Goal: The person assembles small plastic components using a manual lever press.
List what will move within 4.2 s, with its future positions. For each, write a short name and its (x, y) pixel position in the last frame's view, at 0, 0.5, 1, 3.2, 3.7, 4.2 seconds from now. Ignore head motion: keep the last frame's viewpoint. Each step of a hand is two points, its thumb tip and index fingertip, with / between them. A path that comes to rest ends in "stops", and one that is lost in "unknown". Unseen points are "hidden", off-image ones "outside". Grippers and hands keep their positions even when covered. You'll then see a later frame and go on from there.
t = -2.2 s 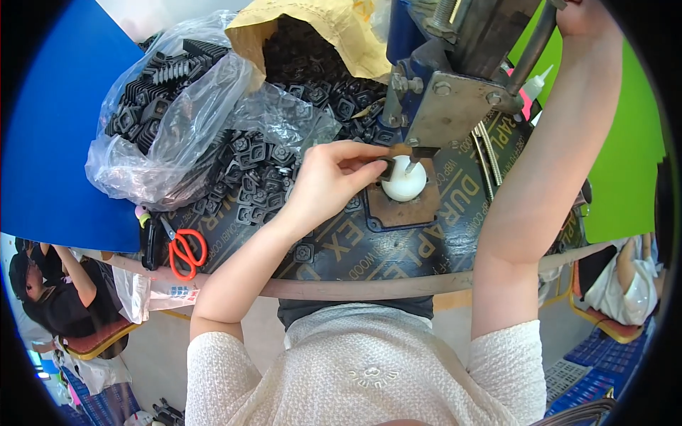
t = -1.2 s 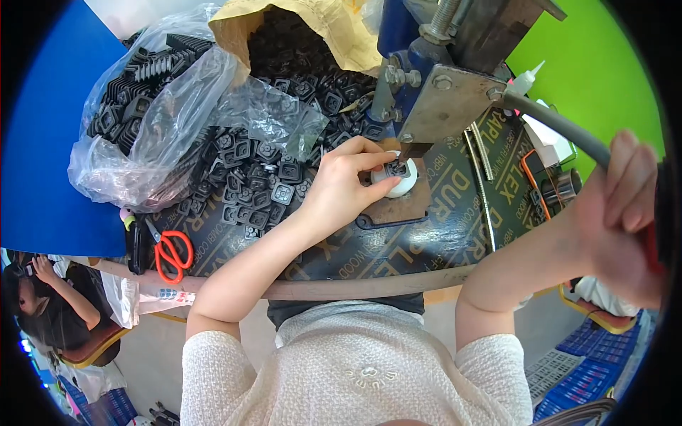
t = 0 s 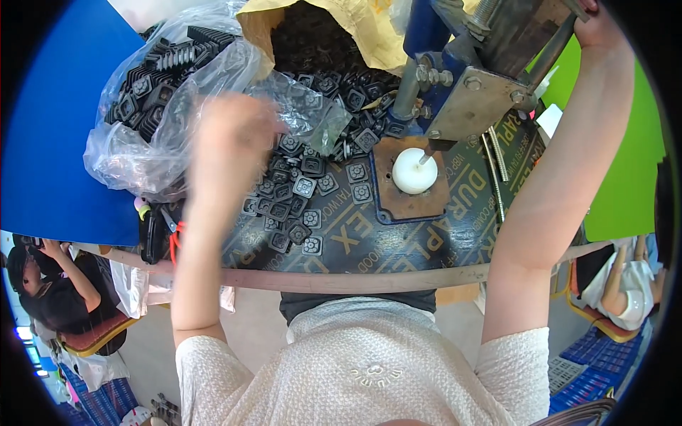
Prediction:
metal press lever with red grip: hidden hidden (575, 128) hidden (579, 134) (543, 165)
black square plastic part: (357, 171) (388, 165) (416, 167) hidden hidden hidden
black square plastic part: (361, 193) hidden hidden (381, 168) (414, 167) (417, 166)
left hand: (274, 135)/(265, 111) (389, 180)/(395, 149) (409, 182)/(410, 156) (376, 185)/(368, 163) (414, 181)/(410, 129) (416, 181)/(408, 138)

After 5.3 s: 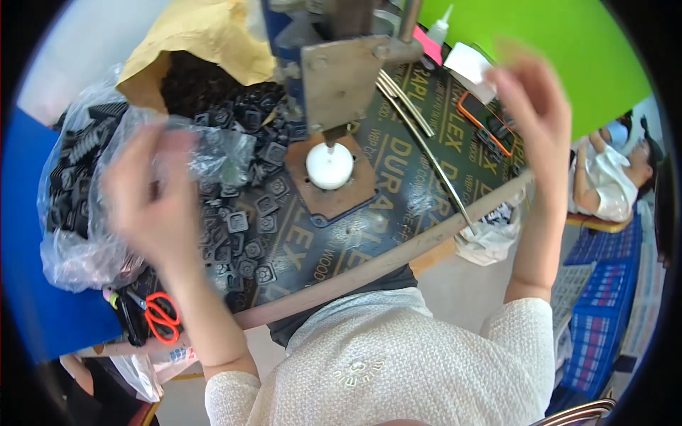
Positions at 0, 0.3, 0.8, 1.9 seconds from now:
long threaded metal rod: (429, 155) (428, 154) (424, 153) (445, 167)
left hand: (174, 151)/(152, 138) (59, 213)/(49, 212) (65, 210)/(53, 214) (72, 195)/(61, 193)
right hand: (502, 79)/(500, 64) (463, 243)/(478, 229) (469, 233)/(475, 235) (500, 226)/(497, 226)

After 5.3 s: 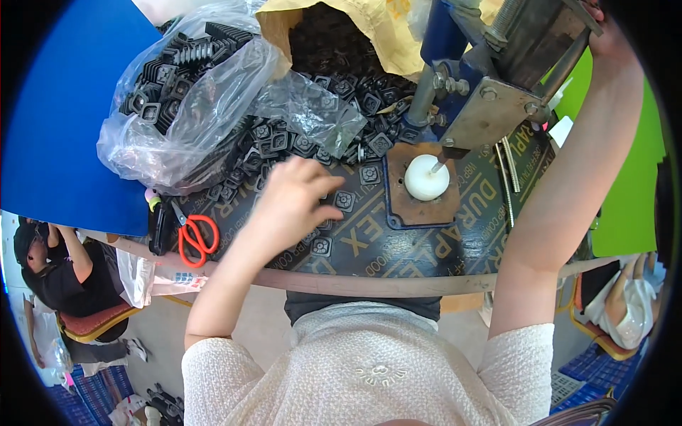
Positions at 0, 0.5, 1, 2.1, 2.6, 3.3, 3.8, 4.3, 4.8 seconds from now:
metal press lever with red grip: hidden hidden (597, 132) hidden hidden (588, 146) (572, 172) (549, 179) (579, 68)
black square plastic part: (343, 199) (418, 171) (430, 173) hidden hidden hidden hidden hidden hidden
black square plastic part: (370, 174) (370, 174) (370, 174) (370, 174) (375, 171) (430, 173) (431, 173) (429, 175) (398, 161)
left hand: (331, 208)/(333, 178) (409, 188)/(416, 157) (422, 188)/(424, 162) (215, 94)/(205, 74) (378, 181)/(390, 158) (420, 187)/(420, 164) (421, 190)/(425, 157) (431, 189)/(424, 165) (398, 168)/(393, 142)

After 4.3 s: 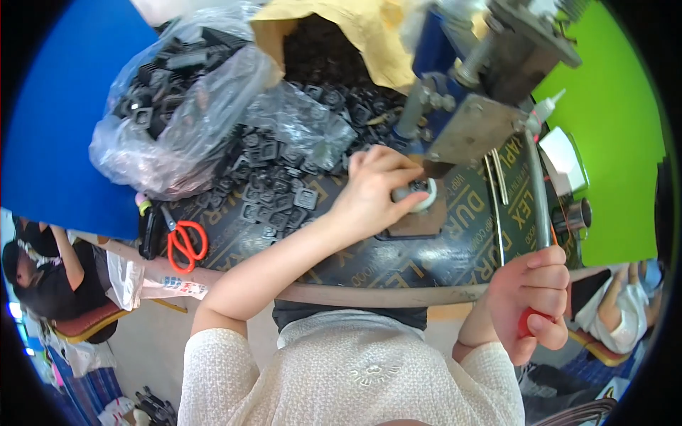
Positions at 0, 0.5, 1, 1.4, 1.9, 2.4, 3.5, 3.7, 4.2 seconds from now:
metal press lever with red grip: (538, 192) (574, 83) (559, 77) stops
black square plastic part: (418, 186) (386, 173) hidden hidden hidden hidden hidden hidden hidden
long threaded metal rod: (497, 213) (497, 213) (497, 213) (497, 213) (497, 213) (497, 213) (497, 213) (512, 221) (507, 217)
left hand: (419, 200)/(413, 176) (386, 180)/(382, 153) (198, 60)/(177, 38) (205, 47)/(199, 38) (244, 35)/(233, 34) (277, 156)/(273, 138) (334, 151)/(313, 101) (326, 148)/(312, 105) (323, 148)/(313, 108)

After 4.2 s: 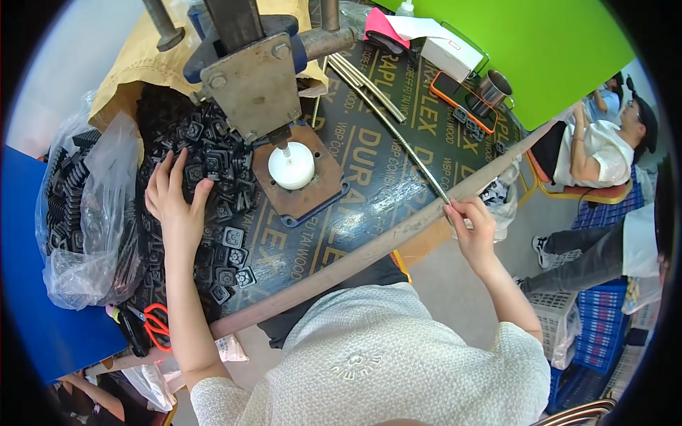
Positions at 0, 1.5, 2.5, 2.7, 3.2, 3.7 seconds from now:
black square plastic part: hidden hidden hidden hidden (256, 202) (286, 172)
long threaded metal rod: (396, 135) (394, 155) (394, 155) (394, 155) hidden hidden
left hand: (207, 179)/(181, 152) (253, 254)/(232, 237) (242, 255)/(227, 238) (253, 261)/(235, 238) (233, 226)/(235, 198) (269, 192)/(277, 183)
right hand: (445, 211)/(452, 205) (307, 157)/(319, 125) (295, 161)/(310, 144) (293, 158)/(308, 141) (339, 75)/(329, 87) (337, 76)/(330, 89)

